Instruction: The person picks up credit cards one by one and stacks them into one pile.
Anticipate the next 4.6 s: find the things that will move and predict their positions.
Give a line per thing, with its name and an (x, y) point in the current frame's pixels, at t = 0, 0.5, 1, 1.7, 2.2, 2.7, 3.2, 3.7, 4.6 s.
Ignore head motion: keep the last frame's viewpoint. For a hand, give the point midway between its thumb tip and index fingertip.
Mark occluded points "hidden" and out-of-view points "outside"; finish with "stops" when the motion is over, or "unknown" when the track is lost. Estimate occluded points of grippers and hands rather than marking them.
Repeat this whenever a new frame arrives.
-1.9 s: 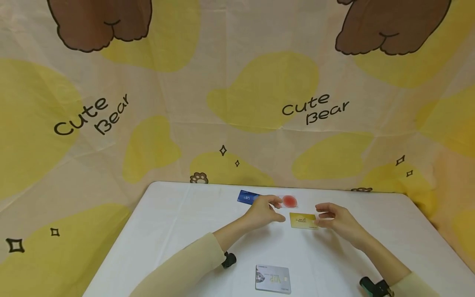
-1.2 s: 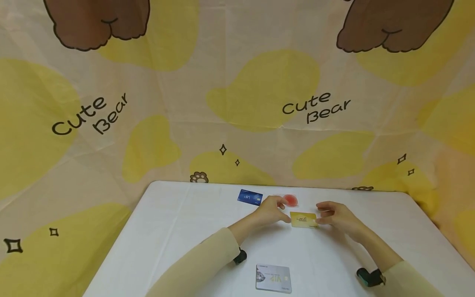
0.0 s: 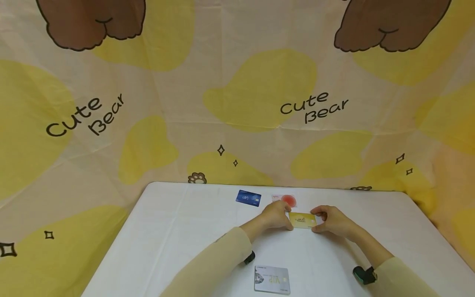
gold card: (302, 220) (302, 220) (302, 220) (299, 219) (297, 218) (295, 219) (293, 224) (290, 227) (284, 236)
left hand: (289, 222) (289, 222) (288, 221) (285, 215) (283, 213) (282, 214) (279, 219) (275, 222) (269, 230)
right hand: (309, 222) (310, 223) (311, 222) (310, 217) (308, 218) (306, 219) (303, 222) (300, 226) (294, 233)

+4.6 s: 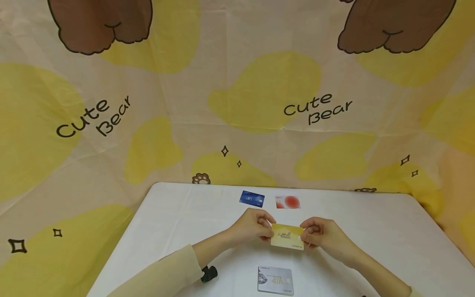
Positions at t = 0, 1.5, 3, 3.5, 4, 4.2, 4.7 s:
gold card: (287, 237) (279, 253) (275, 274) (275, 277) (275, 279) stops
left hand: (273, 231) (263, 247) (260, 268) (259, 272) stops
right hand: (298, 234) (290, 249) (286, 269) (286, 273) stops

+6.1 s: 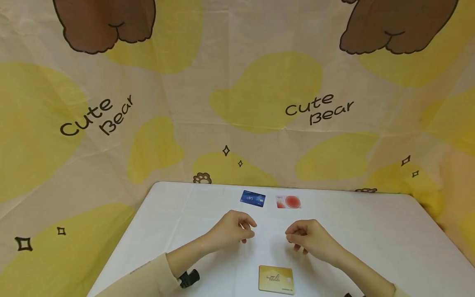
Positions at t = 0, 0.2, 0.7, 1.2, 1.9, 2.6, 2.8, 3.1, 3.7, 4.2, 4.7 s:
left hand: (253, 233) (251, 227) (247, 212) (244, 200) (241, 190) (240, 193) (239, 196) stops
right hand: (284, 239) (282, 232) (280, 214) (274, 202) (265, 196) (261, 198) (261, 200) stops

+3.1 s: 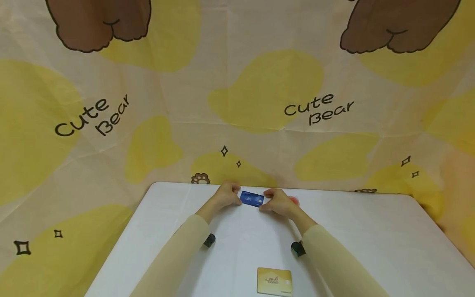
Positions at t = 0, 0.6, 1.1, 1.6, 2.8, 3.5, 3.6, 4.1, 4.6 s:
blue VIP card: (252, 199) (252, 199) (252, 198) (252, 199) (254, 197) (257, 197) (257, 198) (260, 202) (263, 207)
left hand: (238, 197) (241, 199) (241, 198) (240, 198) (241, 196) (243, 196) (244, 197) (246, 200) (249, 205)
right hand: (259, 202) (258, 203) (259, 202) (258, 203) (263, 198) (267, 197) (267, 198) (270, 200) (274, 204)

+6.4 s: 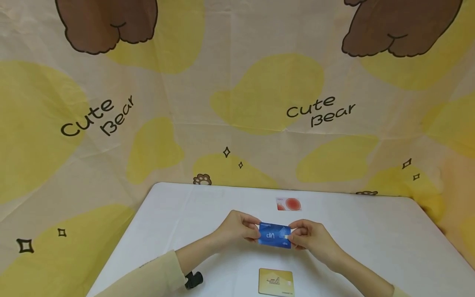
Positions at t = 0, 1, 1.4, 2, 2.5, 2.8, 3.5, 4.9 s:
blue VIP card: (275, 235) (278, 256) (278, 264) (277, 275) (277, 279) stops
left hand: (258, 230) (261, 250) (261, 258) (261, 269) (260, 274) (260, 275) (260, 276) (260, 251)
right hand: (286, 234) (288, 255) (289, 261) (288, 271) (289, 277) (288, 278) (288, 279) (291, 264)

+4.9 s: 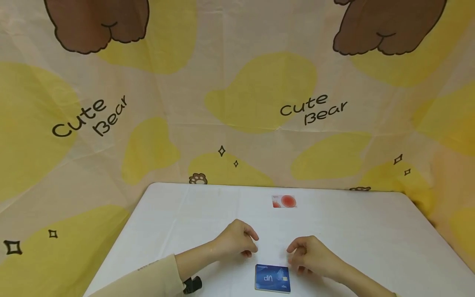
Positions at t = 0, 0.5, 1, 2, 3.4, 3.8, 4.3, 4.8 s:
left hand: (255, 249) (260, 232) (261, 217) (268, 201) (271, 198) stops
right hand: (287, 261) (288, 245) (290, 231) (294, 207) (290, 199) stops

